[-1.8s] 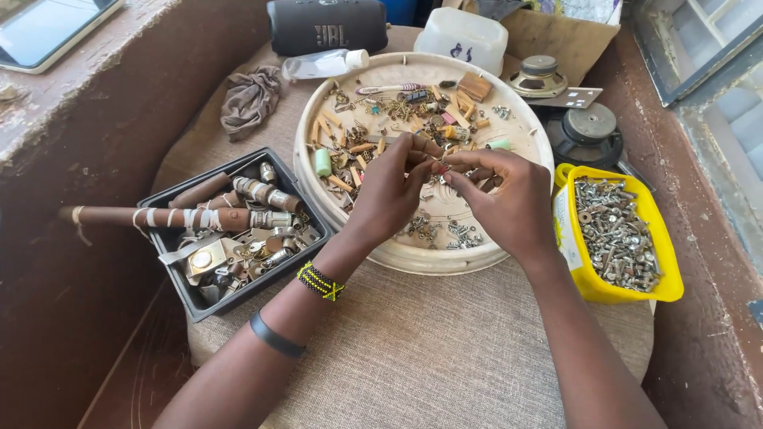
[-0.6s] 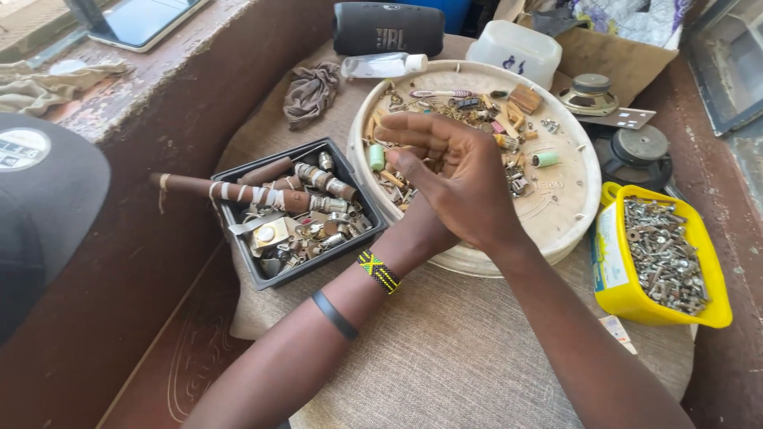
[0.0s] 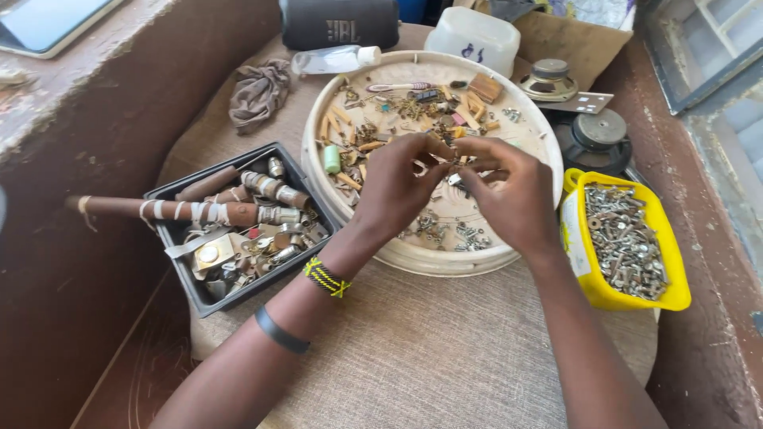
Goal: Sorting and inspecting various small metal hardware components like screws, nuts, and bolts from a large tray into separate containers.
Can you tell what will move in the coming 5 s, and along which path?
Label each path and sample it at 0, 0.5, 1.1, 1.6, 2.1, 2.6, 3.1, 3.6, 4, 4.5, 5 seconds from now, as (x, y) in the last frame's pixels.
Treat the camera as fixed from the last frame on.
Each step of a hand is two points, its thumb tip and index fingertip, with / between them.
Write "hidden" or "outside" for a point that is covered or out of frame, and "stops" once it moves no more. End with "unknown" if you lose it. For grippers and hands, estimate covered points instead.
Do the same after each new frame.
small shiny metal clip: (454, 179) (454, 179) (454, 179) (454, 179) (457, 182) (452, 182) (444, 177) (418, 146) hidden hidden hidden
left hand: (451, 169)/(451, 153) (451, 158)/(445, 140) (426, 197)/(427, 196) (425, 189)/(438, 182) (412, 141)/(428, 136) (431, 184)/(442, 178) (427, 186)/(442, 170) (425, 192)/(437, 169) (432, 189)/(439, 174) (417, 196)/(438, 189) (422, 197)/(441, 173)
right hand: (462, 170)/(457, 140) (460, 161)/(461, 139) (333, 169)/(331, 159) (437, 150)/(437, 148) (467, 190)/(457, 171) (465, 184)/(460, 175) (447, 182)/(450, 176) (415, 146)/(414, 138) (260, 183)/(262, 162) (487, 180)/(486, 157) (482, 196)/(484, 178)

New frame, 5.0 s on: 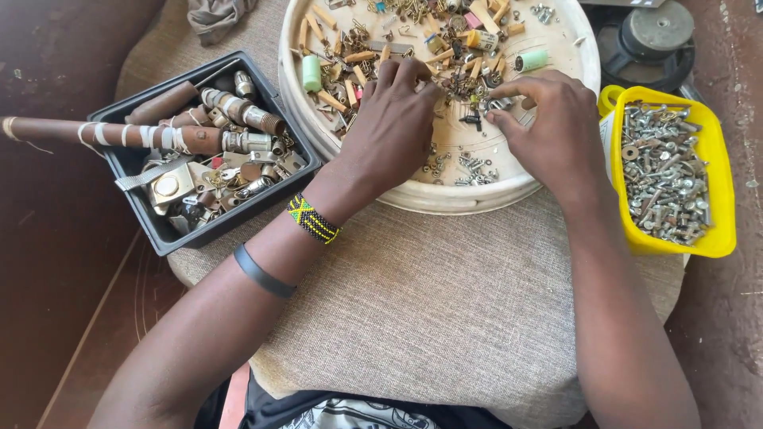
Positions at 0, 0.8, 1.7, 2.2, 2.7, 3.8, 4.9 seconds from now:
small black wheel with metal centre: (501, 104) (478, 79) (485, 78) (511, 49) (254, 131) (212, 155) (212, 155)
left hand: (415, 119)/(439, 89) (462, 95)/(468, 66) (443, 77)/(446, 70) (432, 67)/(431, 67) (442, 91)/(452, 88) (448, 59)/(460, 40) (424, 92)/(433, 84)
right hand: (488, 118)/(493, 94) (472, 88)/(481, 71) (484, 89)/(487, 69) (506, 57)/(515, 40) (214, 148)/(193, 124) (464, 68)/(473, 43) (136, 176)/(115, 135)

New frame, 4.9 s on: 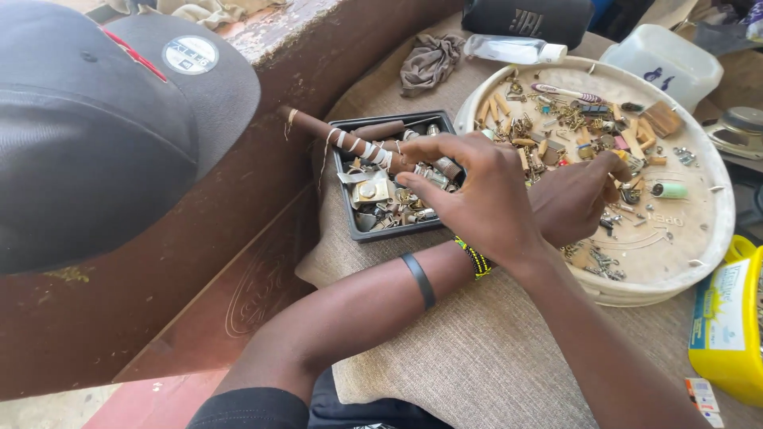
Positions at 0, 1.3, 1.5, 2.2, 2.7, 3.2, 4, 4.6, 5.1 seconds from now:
bunch of small silver screws: (604, 263) (604, 263) (604, 263) (604, 263) (604, 263) (604, 263) (600, 252) (607, 208) (591, 206)
left hand: (583, 186)/(591, 183) (553, 191)/(575, 180) (557, 193)/(572, 183) (550, 190)/(556, 182) (542, 193)/(558, 175) (566, 180)/(585, 168) (551, 184)/(578, 193) (632, 169)/(633, 185) (608, 175)/(629, 193)
right hand: (402, 179)/(407, 149) (587, 184)/(592, 176) (589, 182)/(591, 177) (644, 153)/(647, 135) (574, 133)/(557, 114) (624, 248)/(610, 218) (600, 264)/(586, 237) (620, 214)/(617, 200) (637, 196)/(643, 177)

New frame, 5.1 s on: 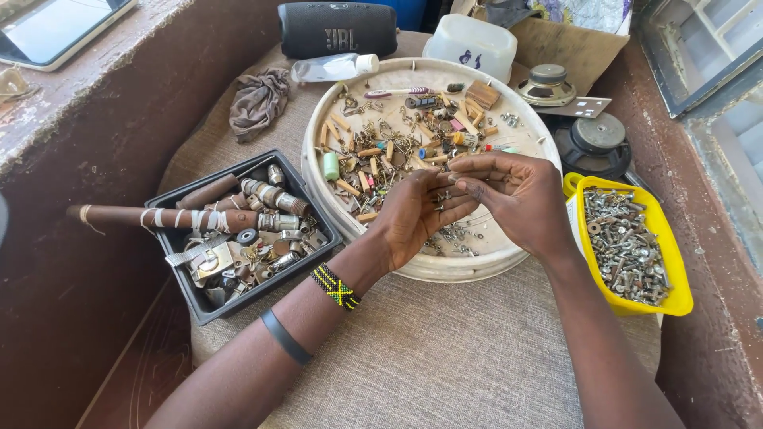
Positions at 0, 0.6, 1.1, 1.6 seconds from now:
left hand: (436, 170)/(464, 177) (446, 178)/(469, 178) (436, 183)/(461, 173) (423, 160)/(458, 169)
right hand: (458, 184)/(457, 165) (508, 170)/(504, 159) (608, 185)/(607, 173) (452, 197)/(447, 180)

